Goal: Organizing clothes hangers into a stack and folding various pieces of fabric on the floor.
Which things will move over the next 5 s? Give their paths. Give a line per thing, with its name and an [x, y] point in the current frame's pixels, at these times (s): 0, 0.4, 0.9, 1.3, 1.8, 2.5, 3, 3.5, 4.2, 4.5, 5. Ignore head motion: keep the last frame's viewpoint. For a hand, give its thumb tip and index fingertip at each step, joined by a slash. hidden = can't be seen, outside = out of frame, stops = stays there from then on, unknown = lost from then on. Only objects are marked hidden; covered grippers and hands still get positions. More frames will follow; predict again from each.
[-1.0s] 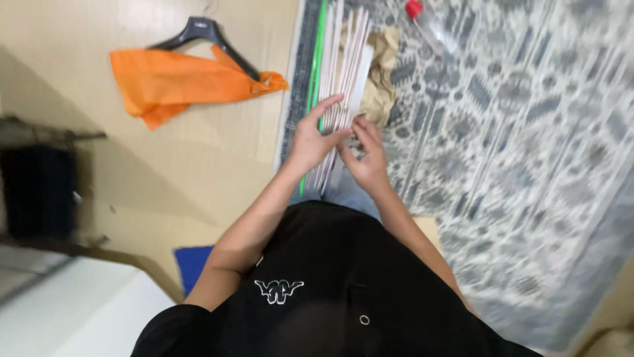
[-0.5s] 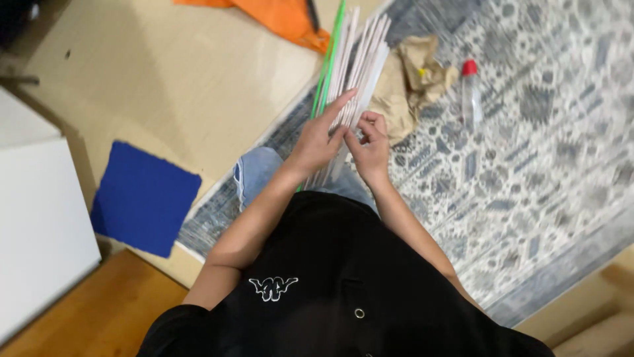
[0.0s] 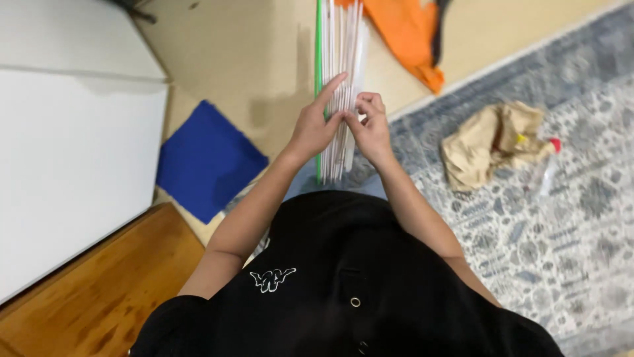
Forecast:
stack of white and green plastic hangers: [340, 84] [275, 70] [308, 28] [257, 7] outside [242, 1] [233, 13] [235, 34] [228, 30] [223, 21] outside
left hand: [344, 115]/[344, 74] [307, 94]/[284, 56] [332, 43]/[297, 9] [277, 19]/outside [234, 10]/outside [256, 15]/outside [230, 28]/outside [210, 37]/[185, 5] [190, 42]/[169, 23] [191, 40]/[175, 25] [181, 20]/[158, 17]
right hand: [345, 117]/[348, 108] [312, 95]/[307, 86] [332, 52]/[327, 47] [293, 38]/[281, 25] [243, 16]/[238, 3] [263, 10]/[255, 6] [264, 24]/[271, 7] [261, 37]/[247, 53] [256, 28]/[256, 37] [230, 35]/[246, 17] [208, 12]/outside

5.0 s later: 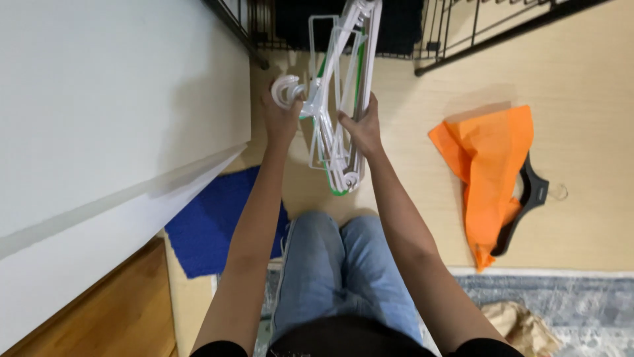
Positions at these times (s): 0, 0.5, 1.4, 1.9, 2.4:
stack of white and green plastic hangers: [340, 96] [336, 54] [328, 29] [332, 26] [328, 23]
left hand: [301, 98]/[278, 78] [307, 49]/[265, 37] [329, 79]/[308, 58] [330, 68]/[308, 53] [322, 64]/[303, 40]
right hand: [339, 114]/[365, 90] [335, 66]/[361, 43] [332, 49]/[359, 24] [337, 77]/[357, 62] [330, 66]/[354, 50]

